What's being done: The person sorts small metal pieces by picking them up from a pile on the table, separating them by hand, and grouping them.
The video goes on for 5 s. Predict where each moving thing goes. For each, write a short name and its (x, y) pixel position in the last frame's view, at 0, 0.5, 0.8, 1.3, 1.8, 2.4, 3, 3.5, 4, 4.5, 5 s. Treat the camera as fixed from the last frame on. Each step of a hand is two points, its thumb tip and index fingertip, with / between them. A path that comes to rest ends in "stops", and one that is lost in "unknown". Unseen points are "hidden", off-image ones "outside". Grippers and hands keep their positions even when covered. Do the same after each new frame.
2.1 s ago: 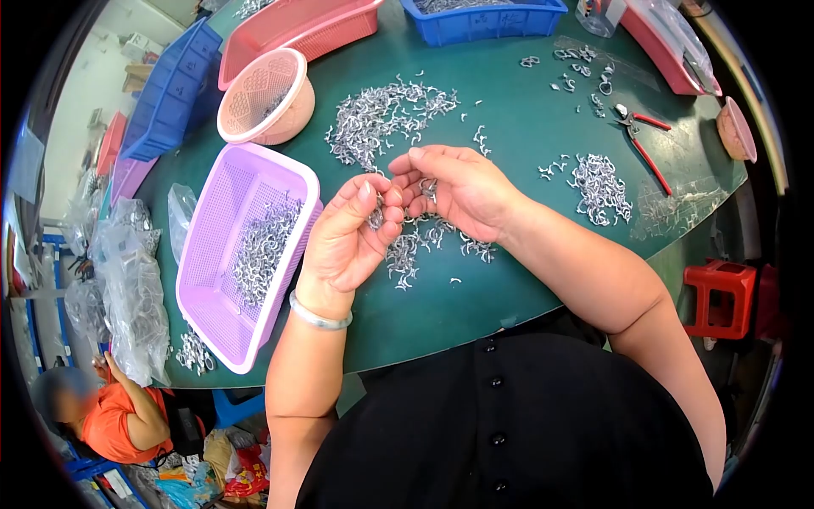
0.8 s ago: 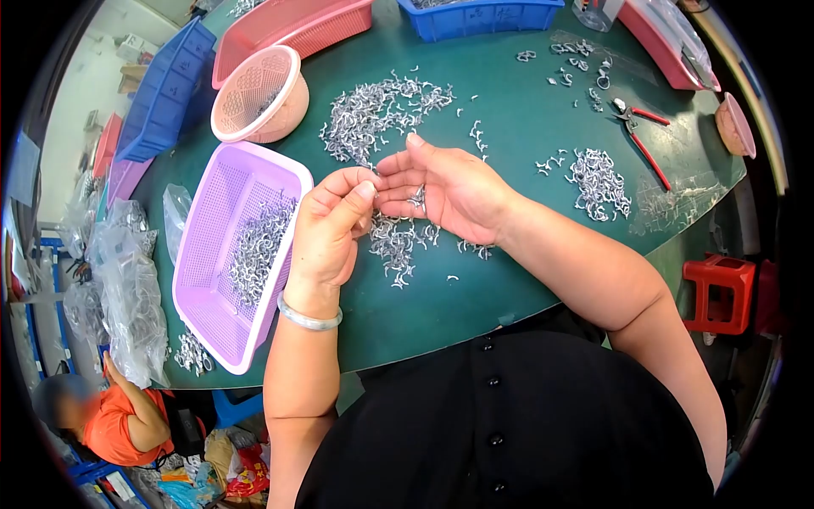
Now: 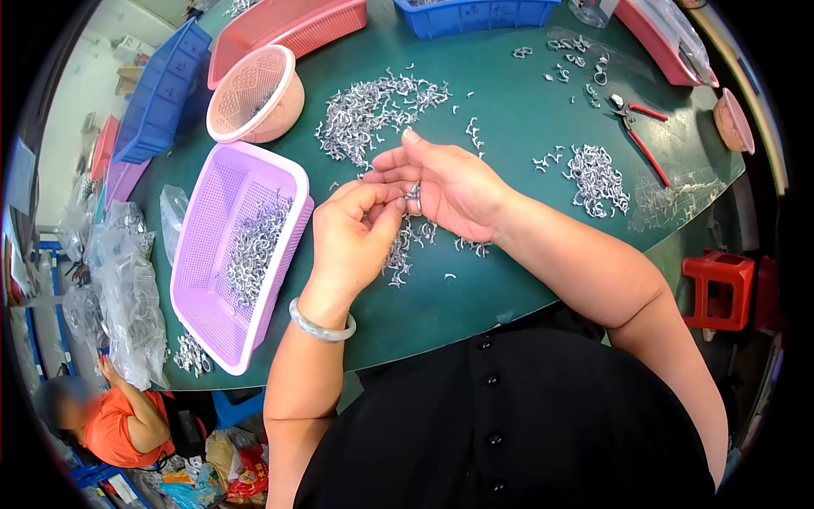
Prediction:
left hand: (399, 205)/(400, 194) (370, 188)/(376, 185) (353, 181)/(366, 185) (391, 197)/(391, 189) (398, 200)/(399, 195) (392, 183)/(399, 187) (587, 151)/(574, 143) (384, 192)/(383, 182) (409, 202)/(404, 192) (414, 206)/(408, 194) (397, 195)/(397, 195)
right hand: (409, 131)/(377, 166) (412, 127)/(378, 165) (413, 126)/(378, 164) (411, 126)/(379, 164) (409, 131)/(377, 169) (414, 126)/(379, 164) (417, 130)/(389, 164) (436, 104)/(383, 143) (435, 109)/(378, 144) stops

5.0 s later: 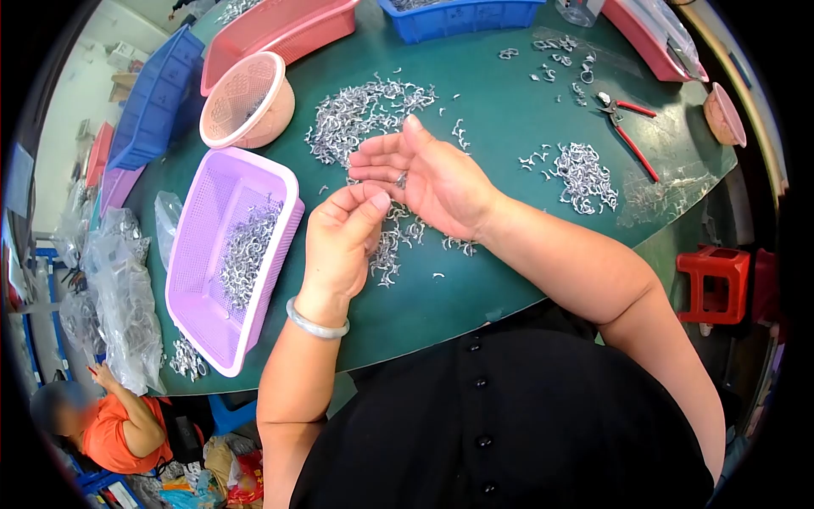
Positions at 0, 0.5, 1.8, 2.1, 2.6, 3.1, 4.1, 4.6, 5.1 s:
left hand: (383, 196)/(384, 196) (353, 190)/(363, 198) (352, 193)/(363, 192) (391, 199)/(389, 192) (383, 194)/(381, 190) (386, 193)/(383, 191) (362, 195)/(371, 205) (340, 198)/(353, 194) (380, 197)/(382, 188)
right hand: (415, 116)/(364, 149) (416, 116)/(361, 150) (416, 116)/(360, 153) (408, 124)/(357, 160) (404, 128)/(360, 165) (404, 129)/(359, 167) (376, 181)/(372, 187) (394, 140)/(369, 169) (401, 131)/(364, 162)

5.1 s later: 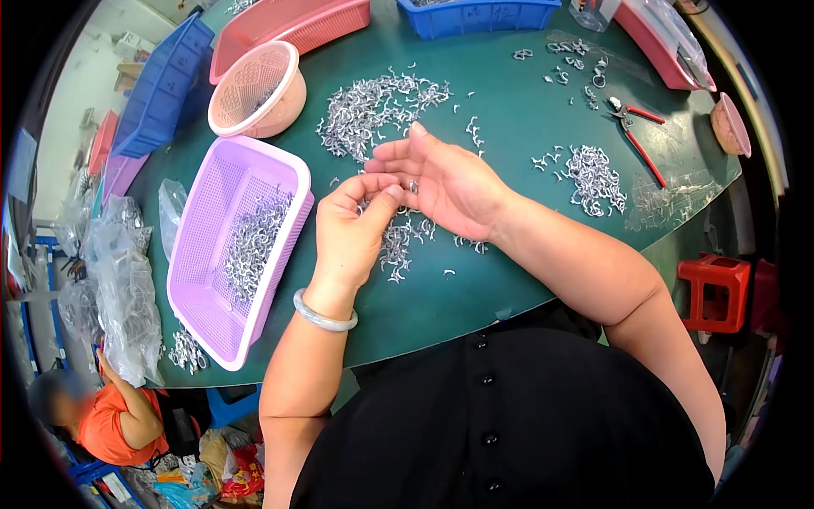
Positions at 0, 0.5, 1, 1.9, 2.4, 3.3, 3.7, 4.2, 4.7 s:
left hand: (395, 191)/(397, 182) (404, 192)/(402, 191) (374, 184)/(382, 186) (367, 183)/(379, 187) (369, 182)/(376, 189) (420, 211)/(429, 217) (425, 226)/(422, 208) (403, 212)/(409, 207) (355, 186)/(369, 189)
right hand: (419, 125)/(380, 155) (415, 128)/(370, 158) (422, 121)/(375, 152) (421, 120)/(376, 153) (398, 157)/(382, 168) (551, 116)/(520, 141) (465, 132)/(395, 149) (456, 141)/(388, 158) (425, 181)/(399, 187)

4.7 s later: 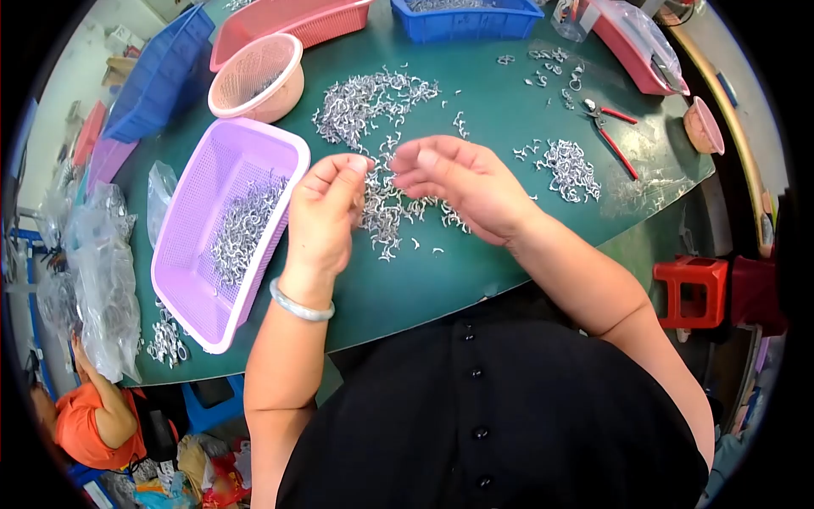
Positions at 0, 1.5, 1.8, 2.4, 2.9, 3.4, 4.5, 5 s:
bunch of small silver metal pieces: hidden hidden (374, 237) (389, 239) (403, 253) (406, 248) (412, 251) (411, 243)
left hand: (356, 159)/(368, 164) (399, 203)/(401, 222) (399, 202)/(404, 217) (410, 208)/(417, 222) (428, 224)/(434, 237) (426, 226)/(433, 226) (433, 223)/(438, 234) (425, 221)/(432, 226)
right hand: (424, 152)/(398, 161) (426, 206)/(427, 213) (451, 252)/(447, 248) (448, 247)/(449, 243) (467, 230)/(466, 220) (472, 224)/(470, 221) (468, 227)/(460, 214) (478, 233)/(476, 227)

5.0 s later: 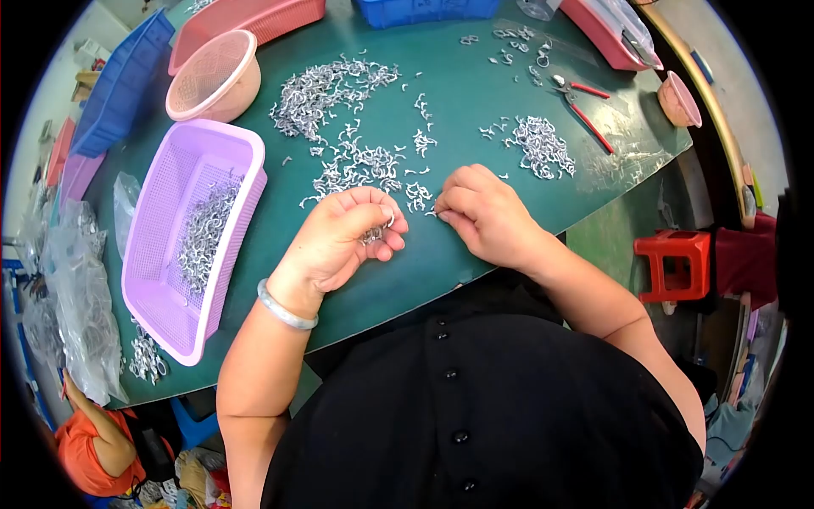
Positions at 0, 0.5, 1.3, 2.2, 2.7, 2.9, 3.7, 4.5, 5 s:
left hand: (387, 208)/(395, 212) (388, 205)/(400, 210) (399, 215)/(411, 220) (396, 214)/(408, 216) (397, 208)/(403, 218) (397, 207)/(402, 221) (150, 198)/(162, 190) (383, 213)/(387, 207) (422, 185)/(424, 179)
right hand: (446, 216)/(443, 210) (439, 214)/(439, 211) (427, 218)/(436, 215) (426, 219)/(427, 206) (424, 224)/(422, 209) (435, 218)/(433, 200) (467, 209)/(462, 198) (466, 211)/(469, 208) (475, 203)/(474, 195)

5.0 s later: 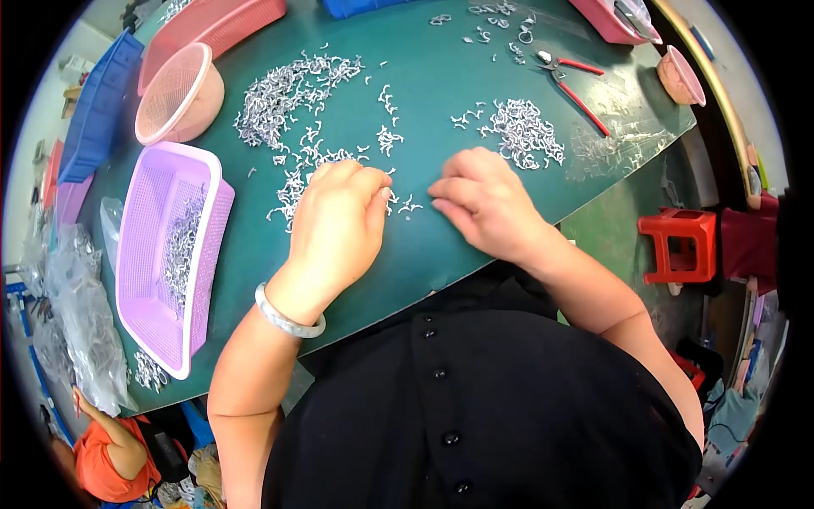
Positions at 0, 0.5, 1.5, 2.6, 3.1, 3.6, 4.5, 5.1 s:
left hand: (379, 192)/(381, 185) (375, 207)/(382, 201) (376, 193)/(384, 202) (369, 192)/(370, 186) (365, 193)/(368, 181) unknown
right hand: (443, 205)/(442, 196) (427, 211)/(429, 204) (425, 207)/(422, 203) (421, 208)/(416, 204) (461, 173)/(459, 168) (407, 219)/(411, 213) (408, 202)/(404, 196) (404, 211)/(405, 204)

